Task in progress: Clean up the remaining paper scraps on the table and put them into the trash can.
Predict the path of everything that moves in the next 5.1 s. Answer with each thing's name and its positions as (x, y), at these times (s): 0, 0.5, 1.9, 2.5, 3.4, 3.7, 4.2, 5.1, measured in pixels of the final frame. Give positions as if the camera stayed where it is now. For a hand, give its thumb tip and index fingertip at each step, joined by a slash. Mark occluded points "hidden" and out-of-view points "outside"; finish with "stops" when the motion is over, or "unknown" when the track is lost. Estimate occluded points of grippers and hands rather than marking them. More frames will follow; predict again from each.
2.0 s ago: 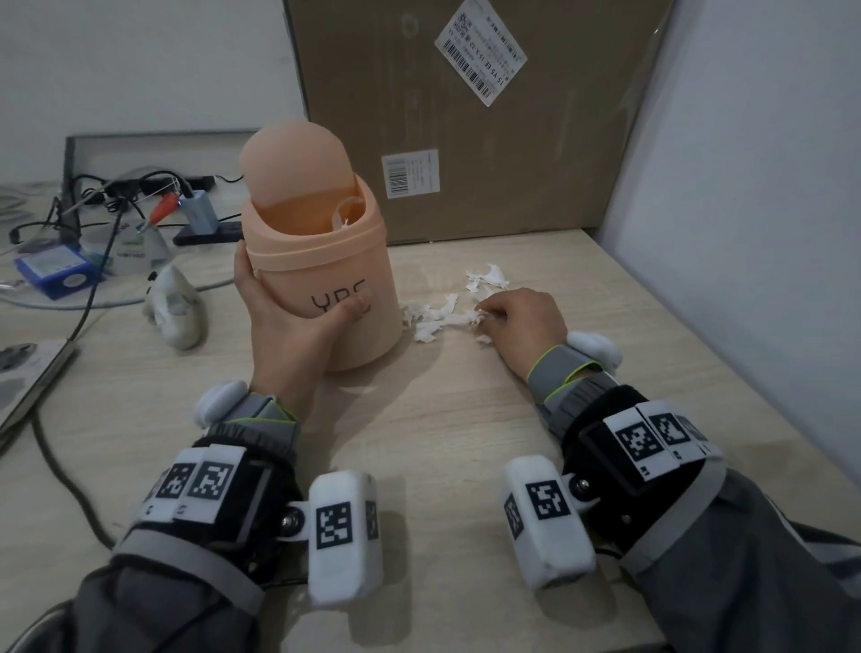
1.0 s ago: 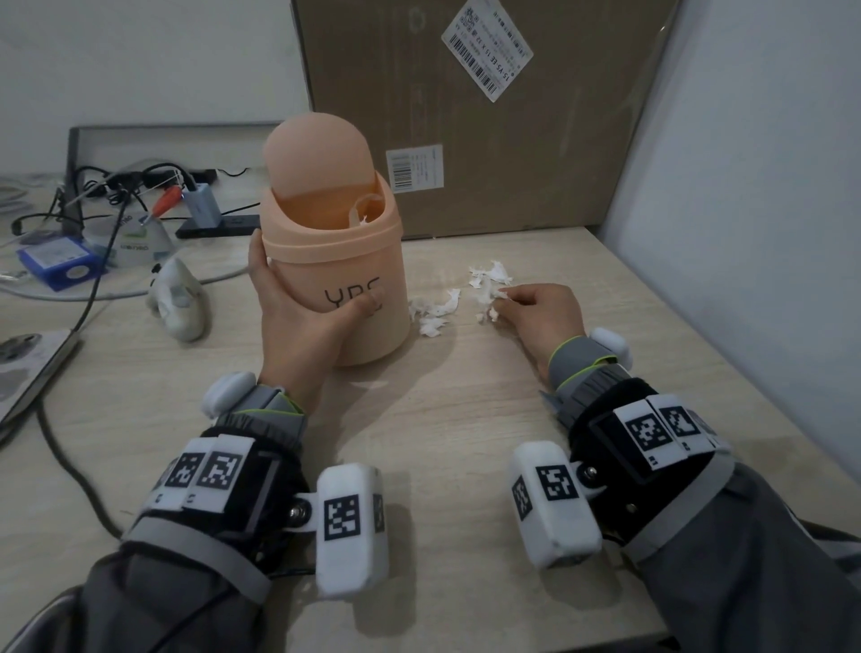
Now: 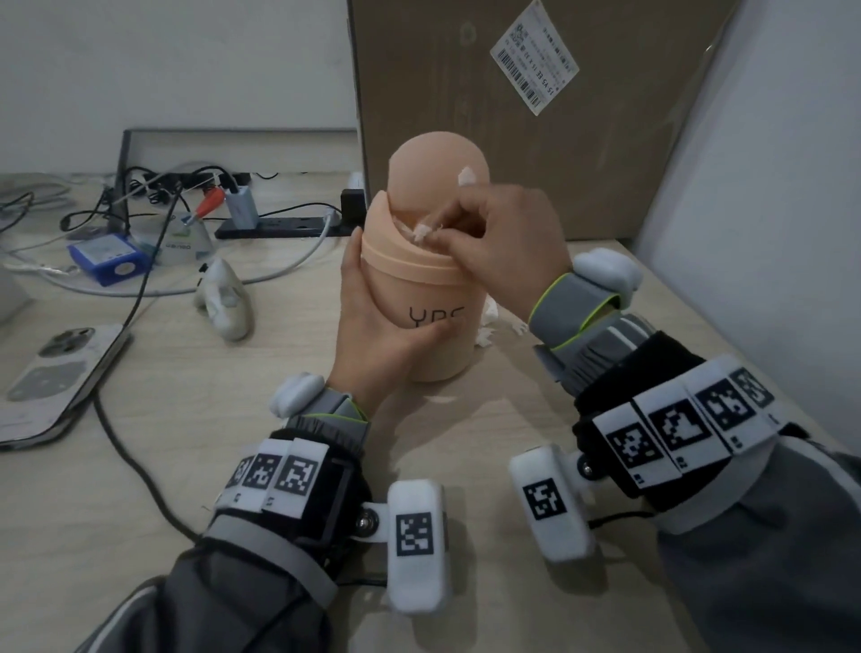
peach mini trash can with swing lid: (425, 280) (427, 282) (372, 271) stops
clump of white paper scraps: (428, 229) (367, 218) stops
left hand: (455, 320)/(358, 230) (462, 320)/(362, 228) (411, 294)/(294, 238) (397, 290)/(277, 239) (406, 295)/(288, 237) (405, 294)/(285, 236) (407, 294)/(288, 235) (443, 314)/(333, 232)
right hand: (425, 229)/(429, 223) (447, 203)/(421, 255) (534, 251)/(537, 261) (525, 283)/(527, 323) (538, 323)/(532, 318) (499, 323)/(495, 295) (476, 342)/(477, 320) (607, 346)/(613, 317)

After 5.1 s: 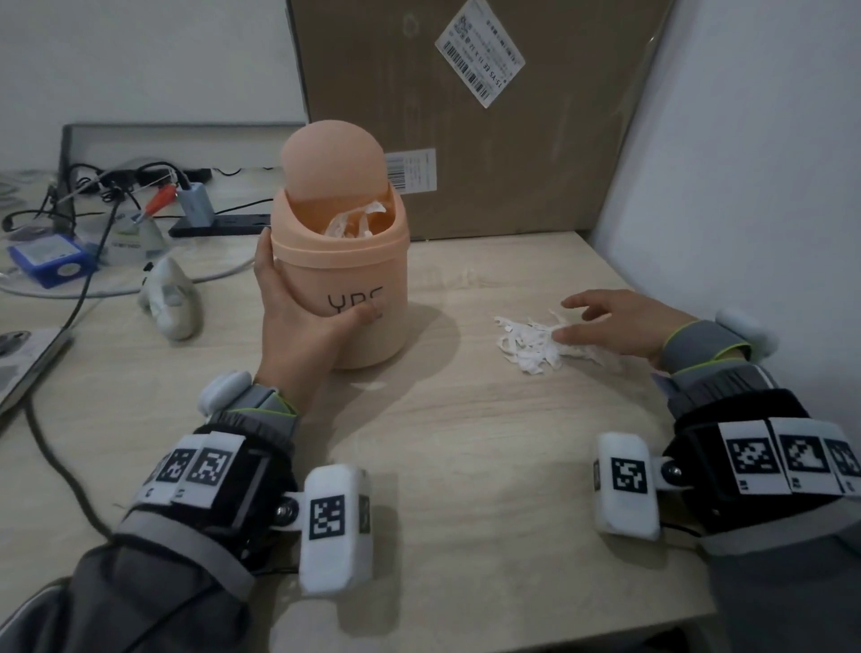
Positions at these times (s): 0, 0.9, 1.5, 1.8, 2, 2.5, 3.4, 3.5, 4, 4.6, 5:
bunch of torn white paper scraps: (560, 337) (568, 311) (432, 196) (401, 219) (381, 234) stops
bunch of shredded white paper scraps: (525, 347) (525, 347) (525, 347) (525, 347) (525, 347) (525, 347) (525, 347) (523, 345) (530, 340) (559, 293) (484, 175)
left hand: (382, 306)/(272, 226) (391, 310)/(286, 224) (400, 311)/(292, 222) (402, 313)/(301, 222) (405, 314)/(300, 223) (402, 312)/(295, 225) (403, 313)/(297, 223) stops
right hand: (553, 334)/(562, 307) (569, 314)/(566, 300) (432, 198)/(434, 184) (364, 231)/(377, 244) (403, 180)/(408, 226) (612, 263)/(601, 323) (531, 335)/(548, 306) (514, 358)/(533, 312) (526, 344)/(522, 339) (555, 290)/(551, 281) (502, 165)/(496, 153)

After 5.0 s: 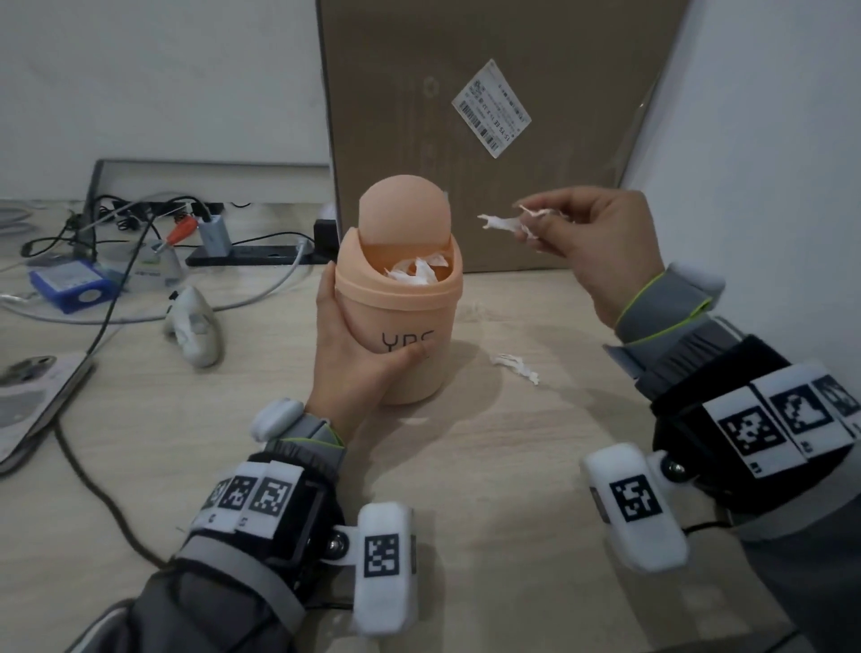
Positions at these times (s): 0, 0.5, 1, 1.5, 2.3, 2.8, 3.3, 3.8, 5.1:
bunch of shredded white paper scraps: (509, 224) (412, 278) (430, 274) (430, 274) (430, 274) hidden hidden hidden hidden
white paper strip: (517, 368) (517, 368) (517, 368) (517, 368) (545, 326) (419, 261) hidden hidden hidden
right hand: (525, 216)/(520, 205) (405, 265)/(420, 290) (560, 194)/(496, 238) (526, 377)/(513, 342) (545, 329)/(545, 324) (433, 261)/(425, 252) (538, 321)/(536, 326) (537, 379)/(538, 376) (527, 357)/(526, 343)

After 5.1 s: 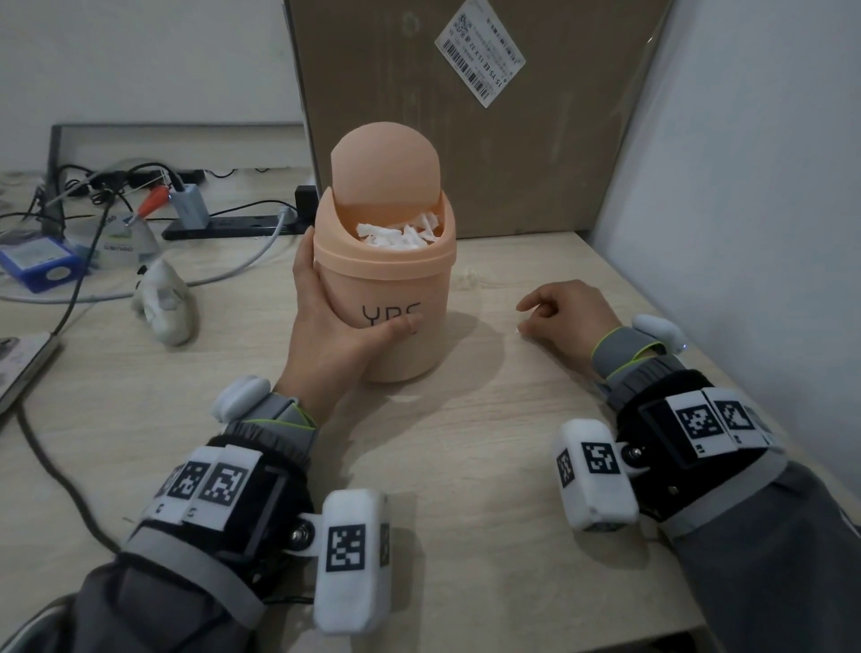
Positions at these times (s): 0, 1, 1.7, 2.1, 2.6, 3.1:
tiny white paper scrap: (523, 341) (523, 341) (523, 341) (512, 329) (499, 315) hidden
right hand: (520, 325)/(520, 311) (513, 256)/(512, 258) (522, 325)/(516, 315) (518, 330)/(514, 331) (520, 314)/(516, 311) (503, 323)/(501, 321)

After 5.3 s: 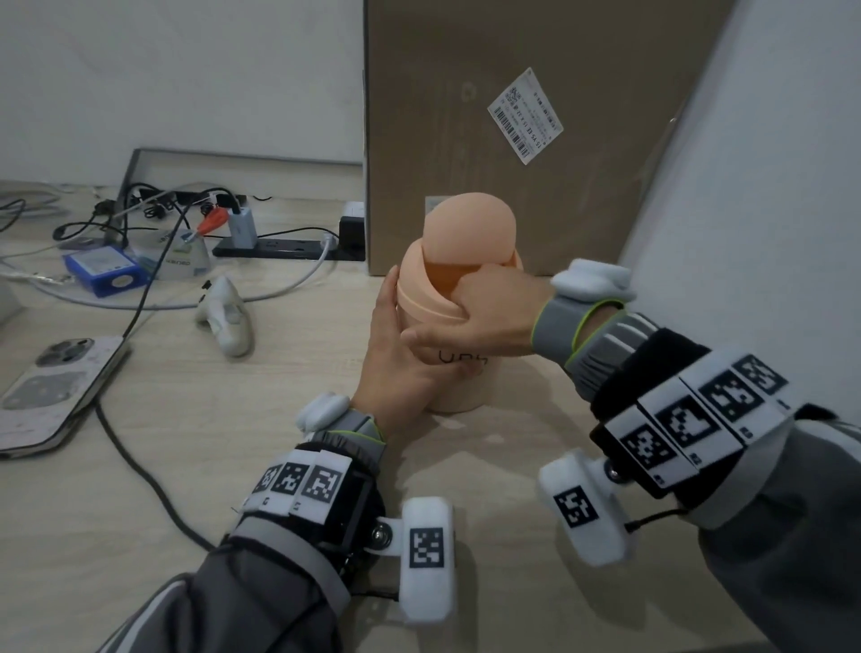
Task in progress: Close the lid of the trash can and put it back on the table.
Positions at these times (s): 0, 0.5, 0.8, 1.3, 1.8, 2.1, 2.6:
peach mini trash can with swing lid: (455, 320) (455, 320) (455, 320) (455, 320) (455, 320) (483, 307) (601, 241)

